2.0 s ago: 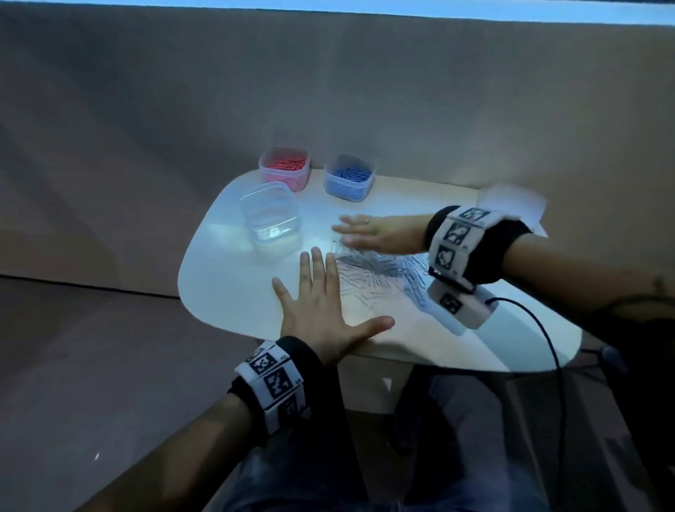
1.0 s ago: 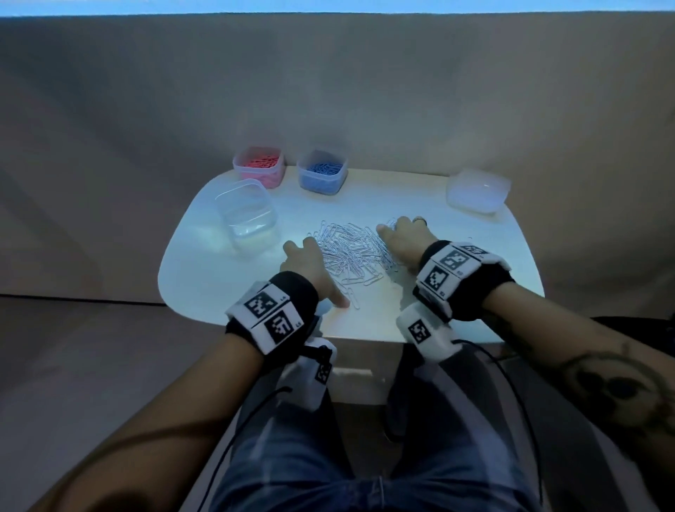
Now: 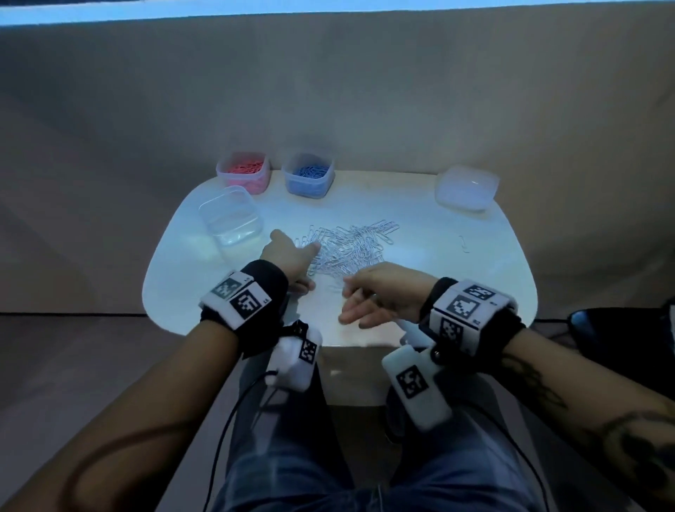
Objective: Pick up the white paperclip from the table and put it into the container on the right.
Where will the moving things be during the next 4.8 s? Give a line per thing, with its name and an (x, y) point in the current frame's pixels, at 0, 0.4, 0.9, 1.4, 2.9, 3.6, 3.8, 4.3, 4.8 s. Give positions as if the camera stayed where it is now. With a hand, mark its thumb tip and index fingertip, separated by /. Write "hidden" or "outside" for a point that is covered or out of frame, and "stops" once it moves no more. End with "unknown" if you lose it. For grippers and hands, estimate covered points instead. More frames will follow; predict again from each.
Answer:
clear plastic container: (231, 217) (231, 217) (231, 217) (231, 217) (275, 229) (303, 200) (298, 202) (275, 202) (248, 224)
left hand: (320, 240)/(290, 240) (319, 270)/(280, 247) (321, 281)/(289, 231) (328, 271)/(325, 231) (283, 250)/(248, 205) (318, 229)/(294, 178) (309, 231)/(291, 176) (282, 222)/(257, 177) (254, 244)/(226, 202)
right hand: (340, 277)/(347, 293) (392, 209)/(403, 219) (360, 251)/(379, 213) (337, 293)/(352, 219) (360, 238)/(350, 231) (301, 161)/(298, 159) (296, 185)/(293, 187) (294, 143)/(291, 148) (305, 277)/(297, 244)

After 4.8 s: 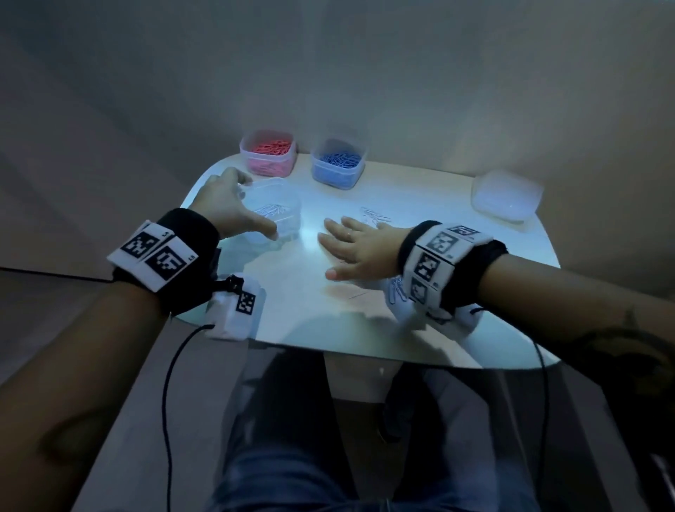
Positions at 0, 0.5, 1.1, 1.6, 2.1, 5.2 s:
clear plastic container: (271, 209) (297, 214) (312, 218) (312, 207) (312, 216) (351, 217)
bunch of white paperclips: (380, 259) (371, 260) (381, 254) (388, 247) (371, 254) (357, 214)
left hand: (276, 232)/(249, 182) (301, 234)/(275, 185) (315, 239)/(289, 185) (316, 234)/(288, 177) (314, 242)/(289, 184) (368, 237)/(336, 188)
right hand: (327, 274)/(320, 236) (350, 229)/(360, 209) (368, 250)/(398, 244) (330, 291)/(350, 302) (349, 276)/(376, 220) (341, 186)/(344, 184)

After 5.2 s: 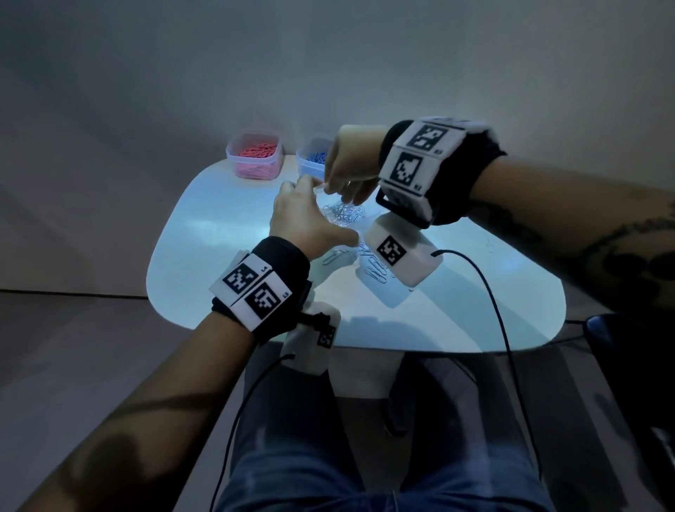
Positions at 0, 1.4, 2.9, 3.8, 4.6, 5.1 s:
clear plastic container: (340, 213) (275, 219) (287, 216) (344, 158) (321, 237) (326, 239)
bunch of white paperclips: (344, 209) (384, 260) (383, 244) (341, 166) (319, 237) (326, 240)
left hand: (357, 231)/(323, 185) (383, 289)/(343, 254) (306, 234)/(261, 183) (360, 194)/(328, 129) (329, 260)/(302, 201) (337, 268)/(308, 206)
right hand: (326, 183)/(330, 181) (377, 262)/(378, 235) (400, 254)/(399, 246) (379, 115)/(375, 102) (385, 266)/(375, 238) (385, 243)/(383, 240)

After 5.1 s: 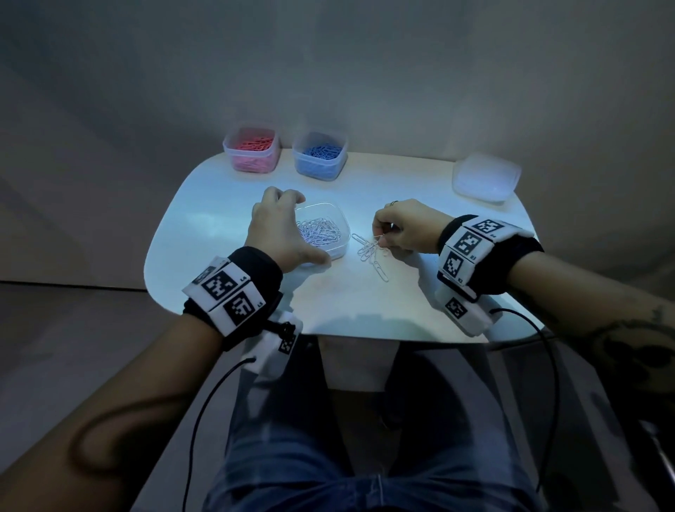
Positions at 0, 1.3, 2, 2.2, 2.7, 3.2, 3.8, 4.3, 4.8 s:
clear plastic container: (320, 231) (306, 212) stops
bunch of white paperclips: (319, 232) (306, 215) stops
left hand: (329, 260)/(302, 199) (331, 223)/(321, 222) (297, 231)/(336, 228) (312, 238)/(347, 228) (378, 265)/(349, 248) (382, 258)/(368, 243) (382, 254)/(376, 253) (356, 210)/(351, 212) (343, 230)/(356, 237)
right hand: (378, 236)/(376, 233) (362, 255)/(363, 241) (365, 233)/(363, 229) (335, 262)/(338, 258) (390, 255)/(389, 233) (404, 246)/(411, 242) (429, 239)/(429, 245) (441, 216)/(445, 222) (383, 240)/(385, 245)

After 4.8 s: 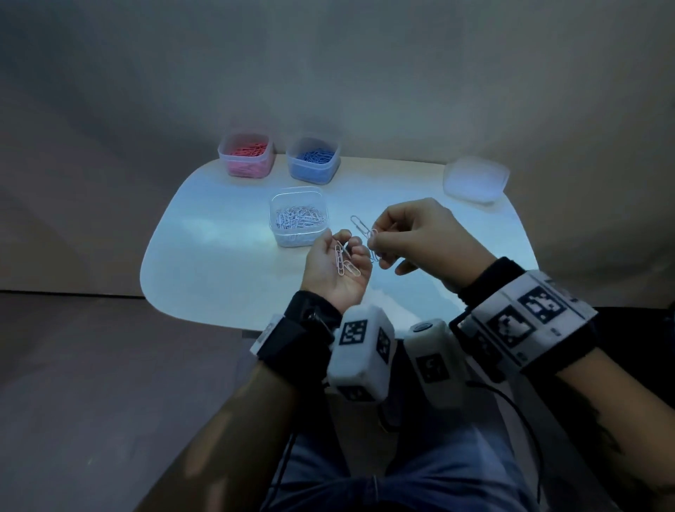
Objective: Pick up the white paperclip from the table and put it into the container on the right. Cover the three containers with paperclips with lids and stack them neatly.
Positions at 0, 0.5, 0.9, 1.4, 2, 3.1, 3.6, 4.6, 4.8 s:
clear plastic container: (298, 216) (298, 216) (298, 216) (298, 216) (298, 216) (298, 216) (298, 216) (298, 216) (349, 247)
bunch of white paperclips: (298, 219) (298, 219) (298, 219) (298, 219) (298, 219) (298, 219) (298, 219) (298, 219) (347, 249)
left hand: (336, 231)/(348, 238) (292, 238)/(311, 226) (291, 250)/(279, 260) (263, 232)/(258, 249) (351, 208)/(350, 232) (264, 213)/(262, 238) (255, 166)/(253, 178) (340, 222)/(345, 198) (332, 216)/(342, 208)
right hand: (373, 240)/(375, 245) (367, 237)/(372, 227) (363, 248)/(362, 254) (296, 197)/(296, 196) (463, 254)/(472, 233) (433, 234)/(438, 237) (333, 200)/(312, 197) (442, 210)/(451, 172) (447, 204)/(456, 173)

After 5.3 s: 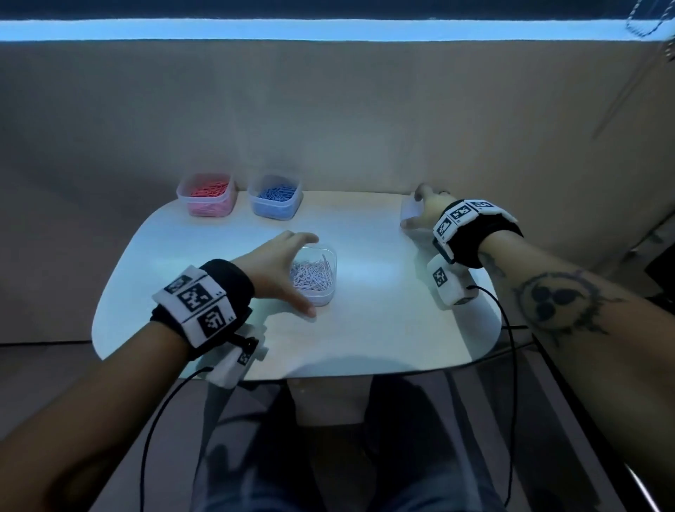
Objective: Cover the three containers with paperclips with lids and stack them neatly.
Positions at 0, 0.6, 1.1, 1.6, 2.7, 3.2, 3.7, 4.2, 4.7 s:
clear plastic container: (312, 274) (320, 206) (295, 182) (379, 209) (347, 265) (329, 205) (339, 198) (339, 198) hidden
container of blue paperclips: (275, 197) (275, 197) (275, 197) (275, 197) (275, 197) (275, 197) (282, 194) (288, 203) (321, 215)
translucent plastic lid: (415, 207) (426, 169) (344, 174) (385, 183) (345, 246) (330, 192) (339, 183) (339, 183) hidden
translucent plastic lid: hidden (420, 211) (420, 211) (420, 211) (420, 211) (420, 211) (420, 211) (425, 196) (326, 192)
bunch of white paperclips: (311, 276) (319, 209) hidden hidden hidden hidden hidden hidden hidden
left hand: (316, 312)/(316, 240) (334, 249)/(321, 173) (352, 236)/(313, 112) (409, 291)/(346, 100) (332, 205)/(332, 220) (282, 191)/(271, 197) (305, 199)/(252, 175) (298, 218)/(263, 187) (315, 248)/(322, 181)
right hand: (403, 225)/(420, 200) (432, 161)/(432, 163) (373, 154)/(384, 168) (407, 154)/(405, 125) (340, 204)/(345, 224) (321, 184)/(358, 184) (390, 235)/(407, 200) (436, 194)/(439, 200) (331, 185)/(328, 168)

